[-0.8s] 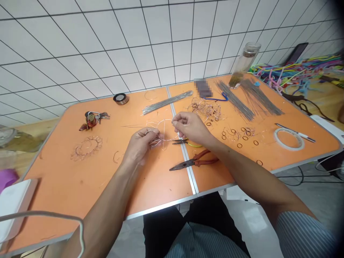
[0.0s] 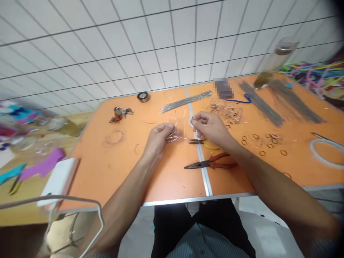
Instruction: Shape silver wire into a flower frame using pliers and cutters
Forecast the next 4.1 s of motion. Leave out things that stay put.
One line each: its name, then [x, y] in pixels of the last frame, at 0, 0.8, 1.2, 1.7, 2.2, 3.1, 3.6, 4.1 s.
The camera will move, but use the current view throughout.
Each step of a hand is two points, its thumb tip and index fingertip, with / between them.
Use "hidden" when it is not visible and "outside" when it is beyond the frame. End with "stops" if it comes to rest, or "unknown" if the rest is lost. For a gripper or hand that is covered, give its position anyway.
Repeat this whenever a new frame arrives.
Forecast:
looped silver wire: [178, 132] [177, 133] [177, 136] [177, 134] [178, 145] [172, 136] [176, 139] [178, 139]
left hand: [178, 123]/[174, 129] [180, 124]/[175, 131] [179, 128]/[176, 132] [181, 128]/[176, 132] [184, 137]/[182, 138] [176, 124]/[172, 128] [182, 129]/[178, 132] [182, 128]/[180, 132]
right hand: [191, 123]/[192, 124] [188, 125]/[190, 126] [187, 130]/[187, 132] [189, 125]/[190, 126] [186, 133]/[185, 137] [193, 121]/[192, 121] [187, 124]/[191, 127] [185, 123]/[191, 126]

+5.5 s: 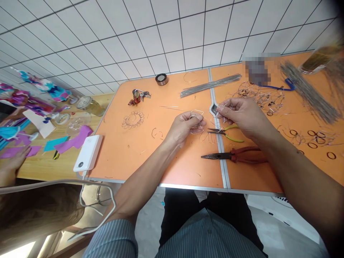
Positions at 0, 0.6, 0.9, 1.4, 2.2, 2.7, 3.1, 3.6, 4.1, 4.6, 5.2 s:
left hand: [206, 114]/[201, 120] [204, 112]/[199, 119] [195, 109]/[194, 114] [196, 109]/[194, 113] [196, 111]/[195, 114] [197, 111]/[196, 114] [195, 111]/[194, 114] [201, 113]/[199, 117] [200, 111]/[201, 117] [200, 116]/[201, 115] [209, 117]/[203, 119]
right hand: [213, 107]/[219, 113] [216, 106]/[218, 106] [215, 113]/[214, 115] [215, 115]/[213, 115] [223, 112]/[216, 104] [213, 117]/[210, 109] [226, 111]/[221, 101] [210, 120]/[202, 116] [212, 117]/[210, 123] [213, 114]/[210, 120] [214, 112]/[214, 114]

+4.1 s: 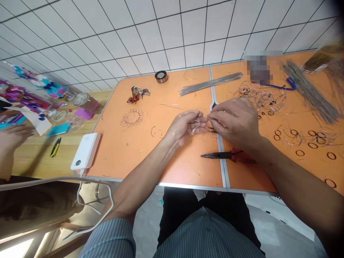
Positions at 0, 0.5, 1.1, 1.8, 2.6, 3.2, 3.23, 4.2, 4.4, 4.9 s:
left hand: [200, 110]/[202, 115] [200, 114]/[201, 114] [210, 116]/[203, 118] [199, 106]/[194, 110] [205, 113]/[200, 116] [210, 122]/[204, 126] [210, 122]/[204, 126] [209, 119]/[205, 123] [206, 119]/[204, 123] [203, 118]/[203, 121]
right hand: [213, 115]/[210, 122] [214, 112]/[211, 119] [215, 111]/[215, 113] [217, 113]/[215, 113] [212, 109]/[216, 112] [217, 108]/[215, 108] [217, 110]/[213, 109] [209, 110]/[214, 116] [206, 109]/[212, 114] [208, 108]/[211, 113]

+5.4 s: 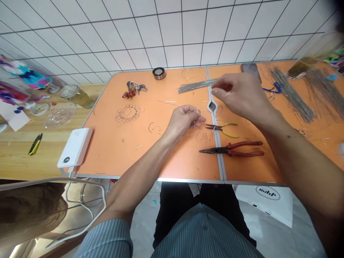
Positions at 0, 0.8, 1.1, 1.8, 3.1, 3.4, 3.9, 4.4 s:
looped silver wire: [198, 118] [199, 117] [198, 117] [198, 117] [199, 123] [199, 123] [198, 123] [205, 118]
left hand: [200, 112]/[198, 114] [201, 107]/[196, 110] [203, 108]/[197, 111] [203, 108]/[197, 110] [207, 113]/[203, 115] [211, 113]/[205, 115] [209, 111]/[204, 112] [207, 110]/[202, 111]
right hand: [213, 92]/[211, 93] [214, 101]/[216, 106] [214, 106]/[216, 109] [211, 100]/[215, 109] [217, 100]/[213, 105] [215, 104]/[211, 108] [208, 111]/[211, 111] [204, 108]/[211, 108]

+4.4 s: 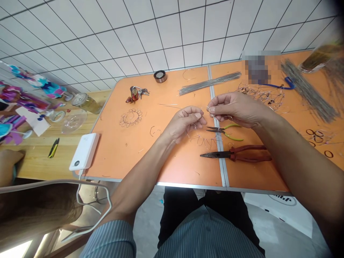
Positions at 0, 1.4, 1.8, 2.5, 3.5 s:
left hand: [206, 114]/[201, 115] [201, 113]/[196, 115] [204, 114]/[196, 118] [200, 108]/[196, 113] [200, 114]/[196, 117]
right hand: [201, 112]/[210, 111] [208, 112]/[215, 107] [205, 114]/[212, 113] [206, 113]/[213, 112] [208, 116]/[216, 117]

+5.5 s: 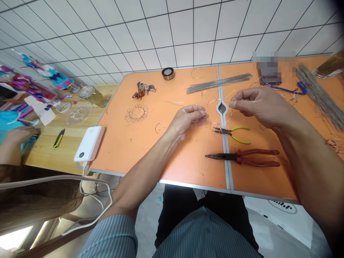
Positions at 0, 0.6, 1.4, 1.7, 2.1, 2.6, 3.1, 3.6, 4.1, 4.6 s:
looped silver wire: [213, 115] [211, 113] [208, 107] [208, 105] [208, 104] [207, 103] [208, 102] [206, 103] [205, 104] [204, 107]
left hand: [209, 110]/[203, 112] [211, 111]/[204, 112] [208, 106]/[200, 112] [210, 108]/[204, 113] [215, 114]/[206, 114] [214, 110]/[206, 114] [215, 108]/[207, 113] [207, 102]/[202, 109] [203, 98]/[199, 106] [202, 97]/[199, 106]

